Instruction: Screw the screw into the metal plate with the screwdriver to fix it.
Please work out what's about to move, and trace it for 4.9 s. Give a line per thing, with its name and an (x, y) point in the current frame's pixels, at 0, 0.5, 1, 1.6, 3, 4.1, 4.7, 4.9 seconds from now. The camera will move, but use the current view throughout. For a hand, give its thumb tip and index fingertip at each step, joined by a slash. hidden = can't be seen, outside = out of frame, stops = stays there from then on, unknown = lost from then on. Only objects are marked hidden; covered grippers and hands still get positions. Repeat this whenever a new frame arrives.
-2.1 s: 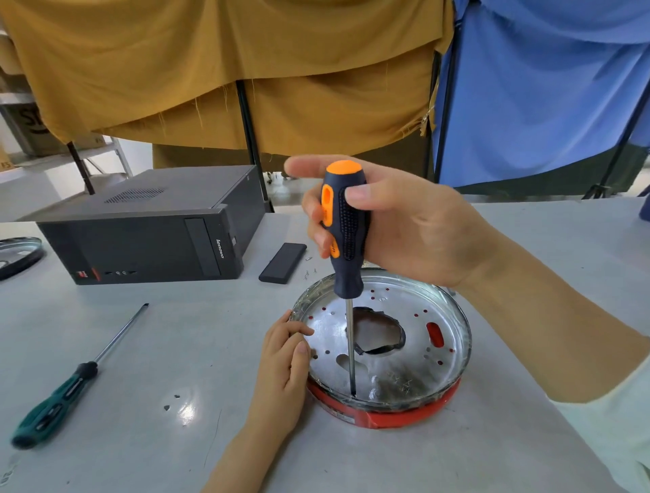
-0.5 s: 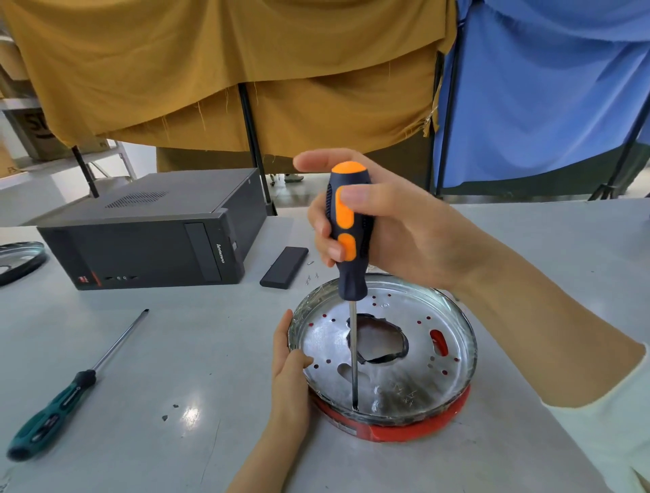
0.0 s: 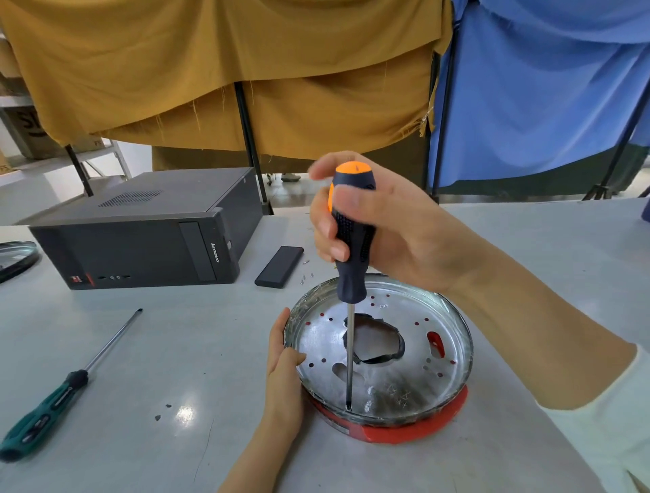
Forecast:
orange and navy screwdriver: (351, 264) (351, 264) (349, 268) (342, 267) (349, 264) (342, 267) (335, 269) (343, 267)
left hand: (300, 354)/(295, 307) (297, 355)/(295, 308) (299, 353)/(295, 307) (298, 355)/(295, 308) (305, 368)/(320, 320) (305, 366)/(317, 317) stops
right hand: (327, 201)/(308, 189) (315, 203)/(326, 201) (311, 207)/(328, 204) (309, 205)/(309, 204) (308, 185)/(318, 189) (293, 190)/(318, 203) (288, 191)/(310, 203) (303, 176)/(316, 195)

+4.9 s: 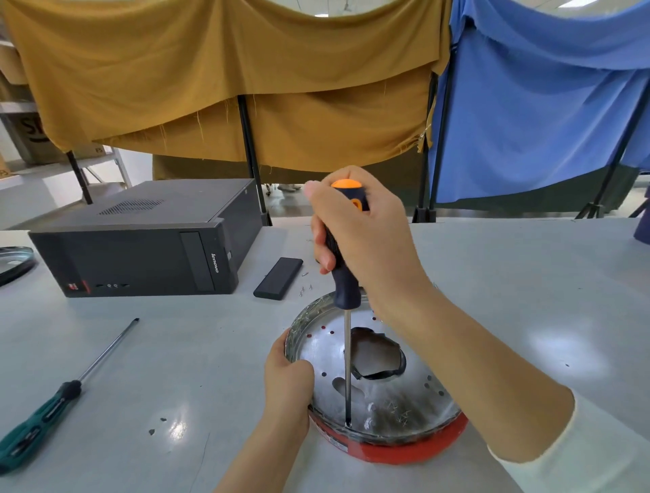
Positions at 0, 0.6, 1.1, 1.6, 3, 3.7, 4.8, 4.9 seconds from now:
right hand: (309, 193)/(322, 211) (324, 180)/(335, 203) (317, 185)/(331, 212) (294, 201)/(324, 222) (316, 179)/(323, 209) (292, 204)/(311, 236) (311, 191)/(332, 216) (303, 199)/(323, 226)

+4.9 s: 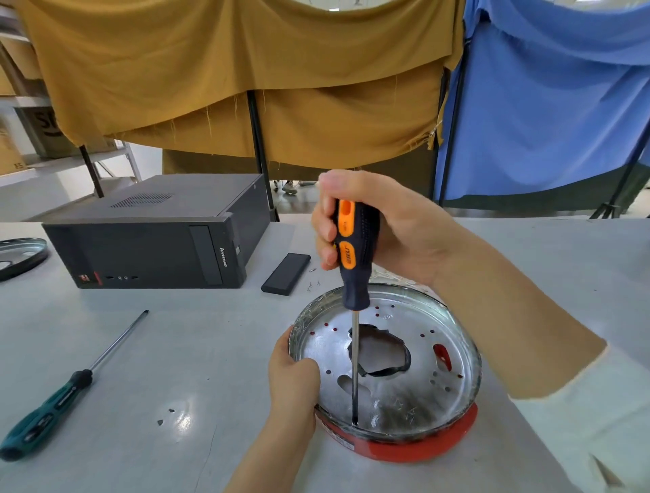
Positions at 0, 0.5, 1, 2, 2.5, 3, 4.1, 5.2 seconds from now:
orange and navy screwdriver: (355, 281) (360, 280) (362, 283) (346, 293) (361, 300) (343, 287) (355, 284) (350, 292)
right hand: (315, 192)/(336, 219) (322, 181)/(344, 215) (324, 178)/(343, 217) (287, 225)/(323, 244) (320, 219)/(343, 234) (289, 214)/(304, 233) (321, 182)/(338, 214) (302, 202)/(325, 232)

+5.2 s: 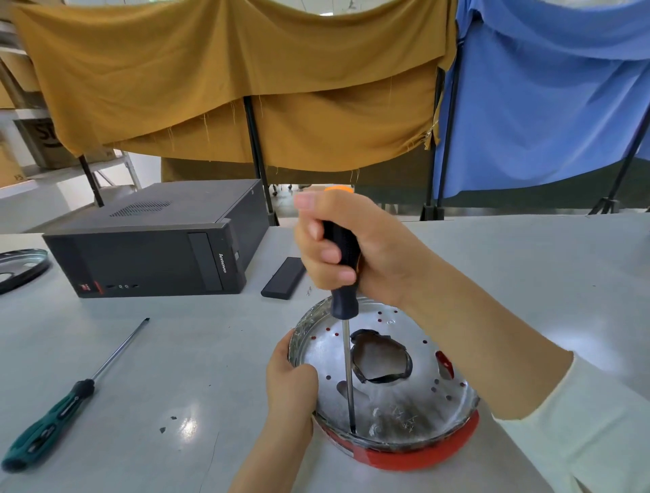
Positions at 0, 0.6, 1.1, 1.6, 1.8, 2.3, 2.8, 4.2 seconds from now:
orange and navy screwdriver: (344, 296) (343, 293) (362, 295) (353, 280) (350, 281) (347, 287) (355, 286) (344, 285)
round perforated metal plate: (383, 368) (389, 371) (392, 375) (371, 358) (370, 359) (381, 365) (386, 364) (391, 366)
round red cooker base: (399, 456) (404, 465) (409, 473) (388, 440) (388, 440) (401, 454) (407, 453) (422, 472)
left hand: (306, 384)/(314, 329) (309, 384)/(322, 330) (310, 383)/(329, 328) (306, 388)/(299, 332) (309, 391)/(291, 329) (310, 385)/(299, 326) (311, 383)/(297, 324) (331, 376)/(330, 336)
right hand: (295, 208)/(318, 238) (302, 208)/(280, 220) (341, 207)/(358, 228) (313, 194)/(330, 220) (305, 194)/(317, 227) (308, 200)/(329, 224) (314, 203)/(330, 234) (294, 191)/(313, 225)

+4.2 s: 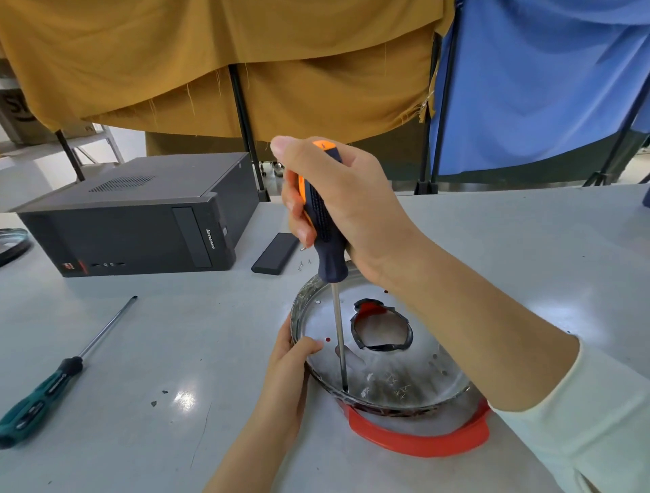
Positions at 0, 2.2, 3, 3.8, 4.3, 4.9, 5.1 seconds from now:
orange and navy screwdriver: (331, 252) (346, 324) (413, 338) (420, 349) (433, 338) (432, 341) (438, 338)
round perforated metal plate: (382, 336) (380, 325) (380, 314) (383, 324) (384, 322) (371, 329) (375, 321)
round red cooker base: (411, 435) (397, 413) (394, 410) (384, 410) (376, 401) (344, 409) (334, 405)
left hand: (322, 347)/(321, 308) (385, 417)/(303, 345) (361, 405)/(316, 322) (373, 396)/(319, 323) (357, 407)/(316, 321) (300, 390)/(314, 335) (302, 375)/(308, 316)
right hand: (275, 151)/(297, 187) (324, 357)/(363, 338) (324, 336)/(368, 329) (323, 338)/(368, 336) (350, 361)/(393, 342) (347, 380)/(377, 354) (351, 373)/(377, 350)

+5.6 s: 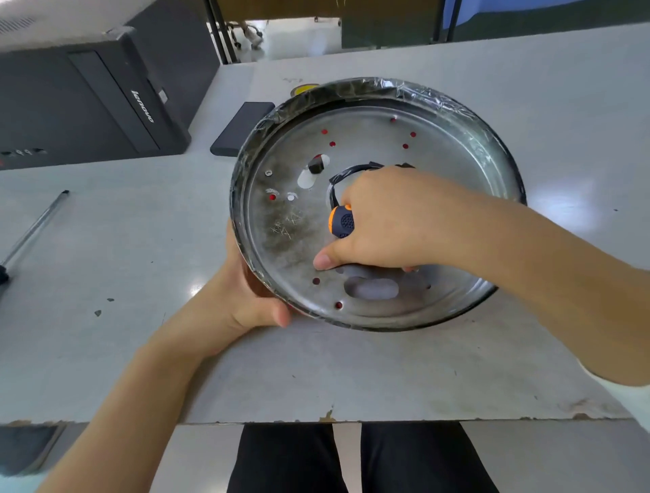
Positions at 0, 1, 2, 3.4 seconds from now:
orange and navy screwdriver: (342, 221) (348, 222) (354, 241) (327, 205)
round perforated metal plate: (377, 204) (384, 201) (389, 236) (400, 259)
round red cooker base: hidden hidden (345, 331) (306, 342)
left hand: (314, 307)/(292, 216) (299, 326)/(292, 225) (276, 260)/(278, 214) (279, 132)/(284, 129)
right hand: (308, 261)/(364, 241) (313, 259)/(384, 231) (323, 279)/(375, 261) (304, 242)/(340, 217)

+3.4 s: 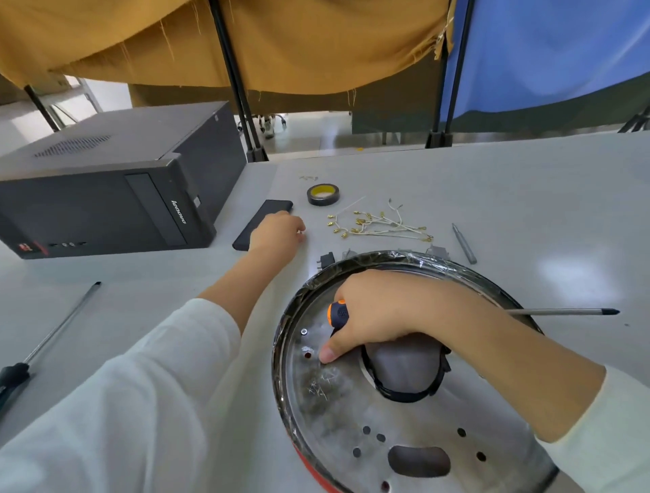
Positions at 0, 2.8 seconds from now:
orange and navy screwdriver: (339, 315) (384, 409)
right hand: (316, 356)/(352, 325) (358, 432)/(370, 424)

